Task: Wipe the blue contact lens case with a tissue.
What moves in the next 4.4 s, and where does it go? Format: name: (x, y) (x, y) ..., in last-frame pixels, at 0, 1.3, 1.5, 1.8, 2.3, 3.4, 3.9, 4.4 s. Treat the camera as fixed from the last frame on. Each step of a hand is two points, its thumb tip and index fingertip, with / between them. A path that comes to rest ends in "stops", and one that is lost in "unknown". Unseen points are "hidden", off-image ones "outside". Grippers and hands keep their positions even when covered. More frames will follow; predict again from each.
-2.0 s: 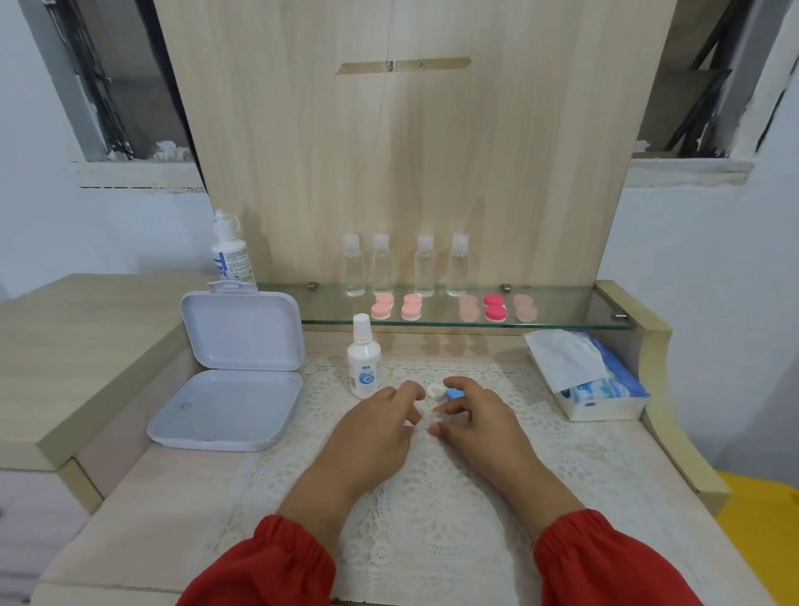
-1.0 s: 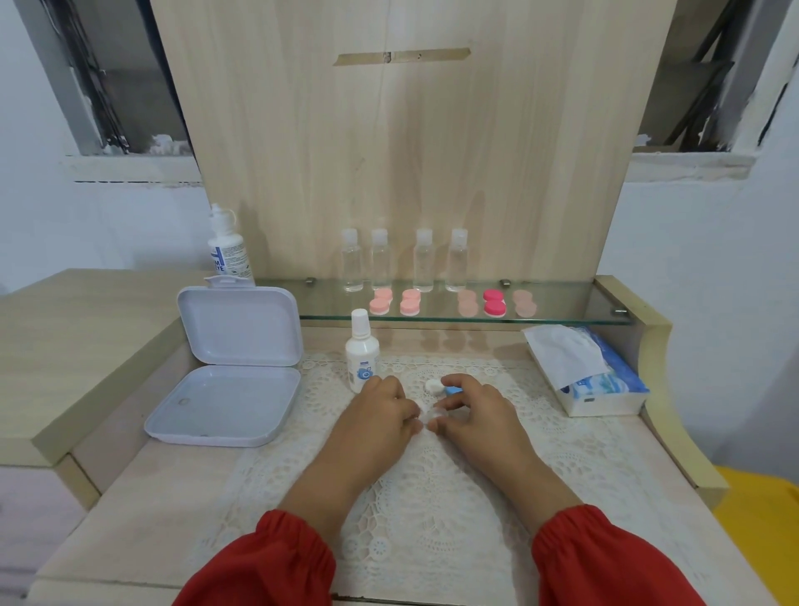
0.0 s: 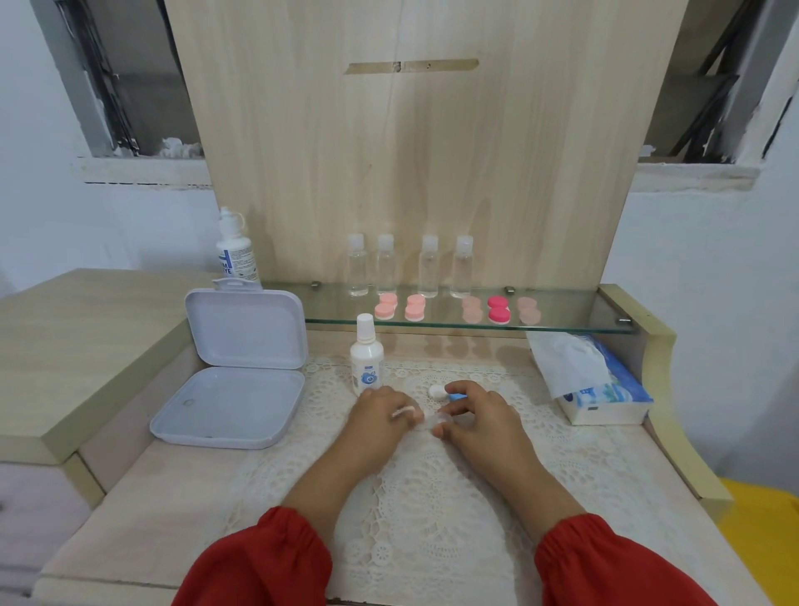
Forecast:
crumpled white tissue: (403, 411) (415, 420) (423, 422) (415, 418) (447, 410) stops
left hand: (419, 405)/(426, 411) (429, 412)/(429, 402) (428, 418)/(425, 407) (425, 408)/(424, 403) (438, 410)/(447, 394) (434, 409)/(449, 403) (465, 391)/(442, 399) (474, 427)/(446, 405)
right hand: (435, 422)/(441, 385) (436, 420)/(441, 386) (435, 419)/(441, 385) (439, 425)/(446, 376) stops

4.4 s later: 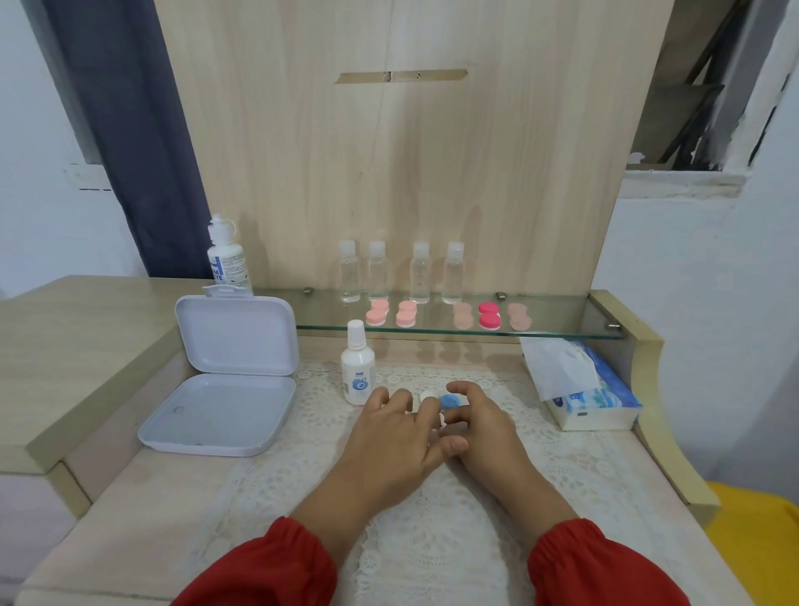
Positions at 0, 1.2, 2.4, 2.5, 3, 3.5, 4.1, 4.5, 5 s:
clear contact lens case base: hidden (431, 420) (443, 401) (448, 398) (447, 400) (447, 399) (410, 387) (423, 405) (415, 396)
crumpled white tissue: (441, 420) (403, 420) (417, 412) (419, 414) (417, 409) (433, 417) (435, 403) (444, 407) (435, 392)
left hand: (463, 434)/(436, 412) (419, 420)/(425, 410) (410, 400)/(417, 388) (410, 403)/(413, 388) (408, 399)/(412, 385) (432, 417)/(430, 375) (419, 397)/(415, 372) (430, 414)/(438, 392) (421, 406)/(423, 378)
right hand: (440, 426)/(442, 384) (426, 434)/(438, 390) (442, 414)/(448, 377) (448, 407)/(457, 372) (446, 410)/(453, 373) (455, 411)/(451, 374) (444, 412)/(436, 402) (455, 402)/(440, 397) (447, 405)/(435, 395)

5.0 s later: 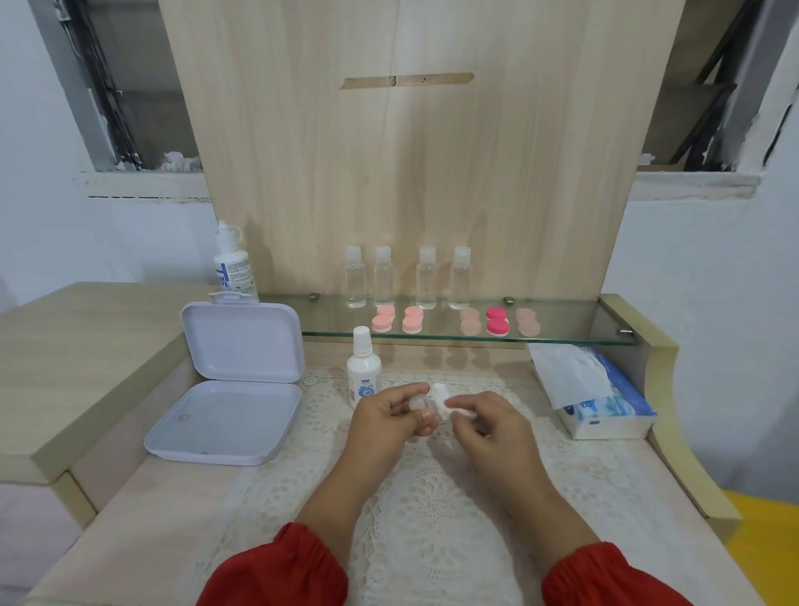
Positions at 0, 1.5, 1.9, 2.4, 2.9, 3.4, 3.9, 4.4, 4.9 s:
crumpled white tissue: (442, 400) (445, 414) (461, 412) (464, 414) (467, 420) (450, 406) (450, 414) (465, 392) (452, 410)
left hand: (428, 414)/(429, 385) (431, 408)/(434, 389) (429, 407)/(432, 385) (441, 409)/(443, 392) (442, 414)/(447, 391) (433, 407)/(432, 387) (435, 411)/(436, 390) (428, 400)/(430, 383) (436, 409)/(443, 393)
right hand: (454, 413)/(442, 404) (448, 429)/(444, 412) (451, 408)/(446, 411) (468, 393)/(439, 407) (465, 389)/(443, 419) (457, 411)/(451, 397) (451, 418)/(448, 411) (465, 393)/(459, 391) (460, 400)/(441, 396)

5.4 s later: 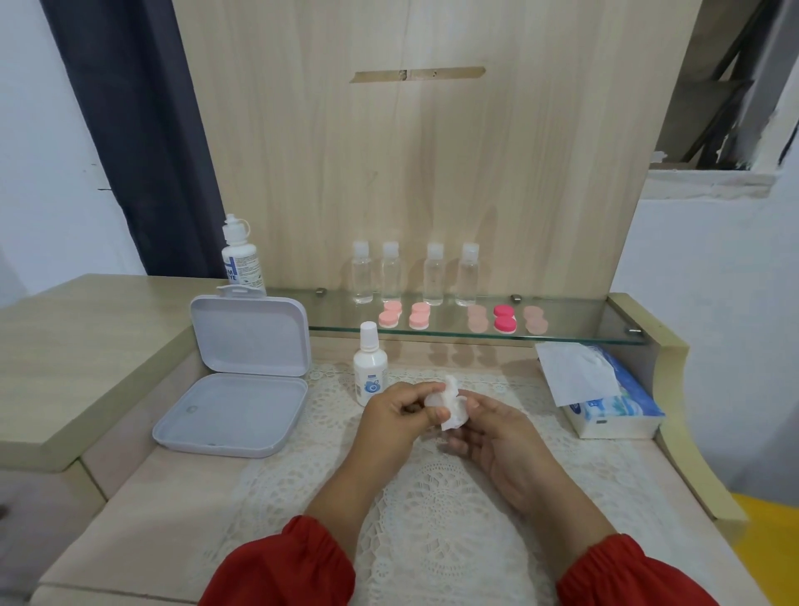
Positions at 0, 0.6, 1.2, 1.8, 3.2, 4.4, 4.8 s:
clear contact lens case base: (437, 401) (445, 399) (463, 399) (462, 407) (450, 419) (451, 426) (442, 429)
crumpled white tissue: (453, 405) (446, 410) (418, 396) (434, 406) (425, 425) (434, 433) (410, 404)
left hand: (444, 411)/(446, 383) (444, 408)/(443, 380) (421, 399)/(424, 370) (436, 419)/(444, 407) (438, 420)/(439, 416) (441, 424)/(445, 412) (423, 408)/(425, 406)
right hand: (463, 400)/(440, 395) (450, 408)/(445, 384) (463, 406)/(460, 385) (456, 412)/(456, 398) (447, 421)/(443, 409) (452, 420)/(449, 405) (451, 423)/(452, 415)

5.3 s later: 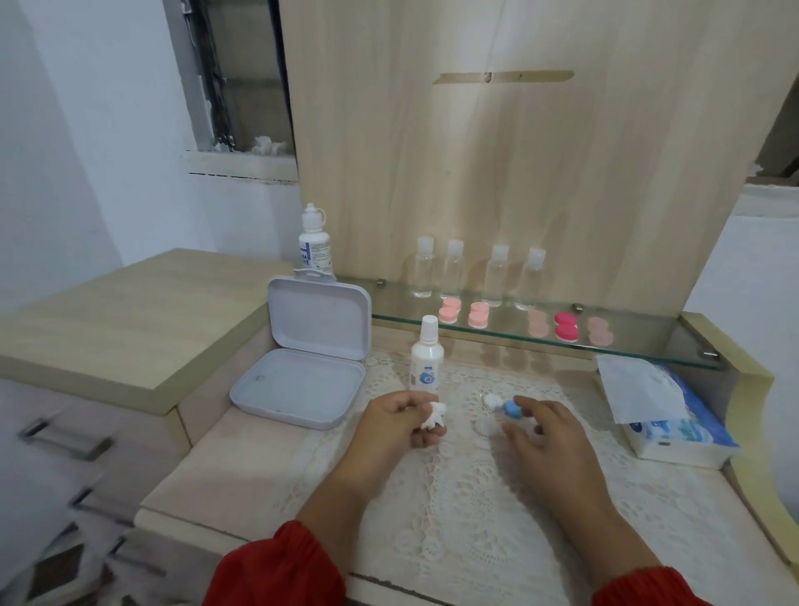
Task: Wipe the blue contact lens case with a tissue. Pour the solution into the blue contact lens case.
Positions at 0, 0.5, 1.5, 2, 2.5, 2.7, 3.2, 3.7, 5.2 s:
crumpled white tissue: (433, 416) (283, 453) hidden hidden hidden hidden hidden hidden hidden
small white solution bottle: (427, 366) (427, 366) (427, 366) (427, 366) (427, 366) (427, 366) (427, 366) (435, 359) (460, 386)
white bottle cap: (429, 327) (429, 327) (429, 327) (429, 327) (429, 327) (429, 327) (429, 327) (451, 318) (512, 371)
left hand: (428, 408)/(440, 404) (293, 443)/(283, 433) outside (54, 550)/(74, 552) (150, 437)/(163, 452) (246, 395)/(260, 402) (422, 382)/(398, 346) (445, 368)/(435, 348) (459, 370)/(451, 373)
right hand: (509, 418)/(511, 392) (353, 397)/(343, 385) (63, 577)/(40, 580) (41, 542)/(24, 546) (166, 430)/(146, 432) (261, 390)/(246, 389) (468, 365)/(456, 358) (532, 368)/(522, 363) (515, 378)/(520, 351)

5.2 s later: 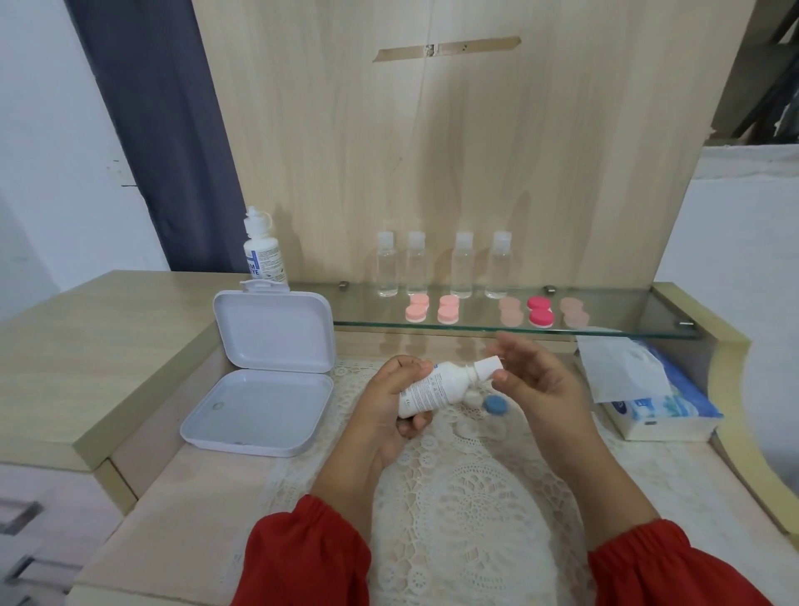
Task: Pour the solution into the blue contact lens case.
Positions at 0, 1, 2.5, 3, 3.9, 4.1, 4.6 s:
clear contact lens case base: (478, 430) (478, 430) (482, 401) (482, 392) stops
small white solution bottle: (436, 389) (438, 389) (388, 355) (393, 358) (400, 361) stops
left hand: (433, 372)/(424, 376) (432, 370)/(431, 377) (384, 346)/(392, 348) (398, 346)/(398, 352) (411, 352)/(392, 347) stops
right hand: (492, 374)/(494, 344) (498, 372)/(508, 333) (481, 404)/(486, 383) (476, 395)/(482, 376) stops

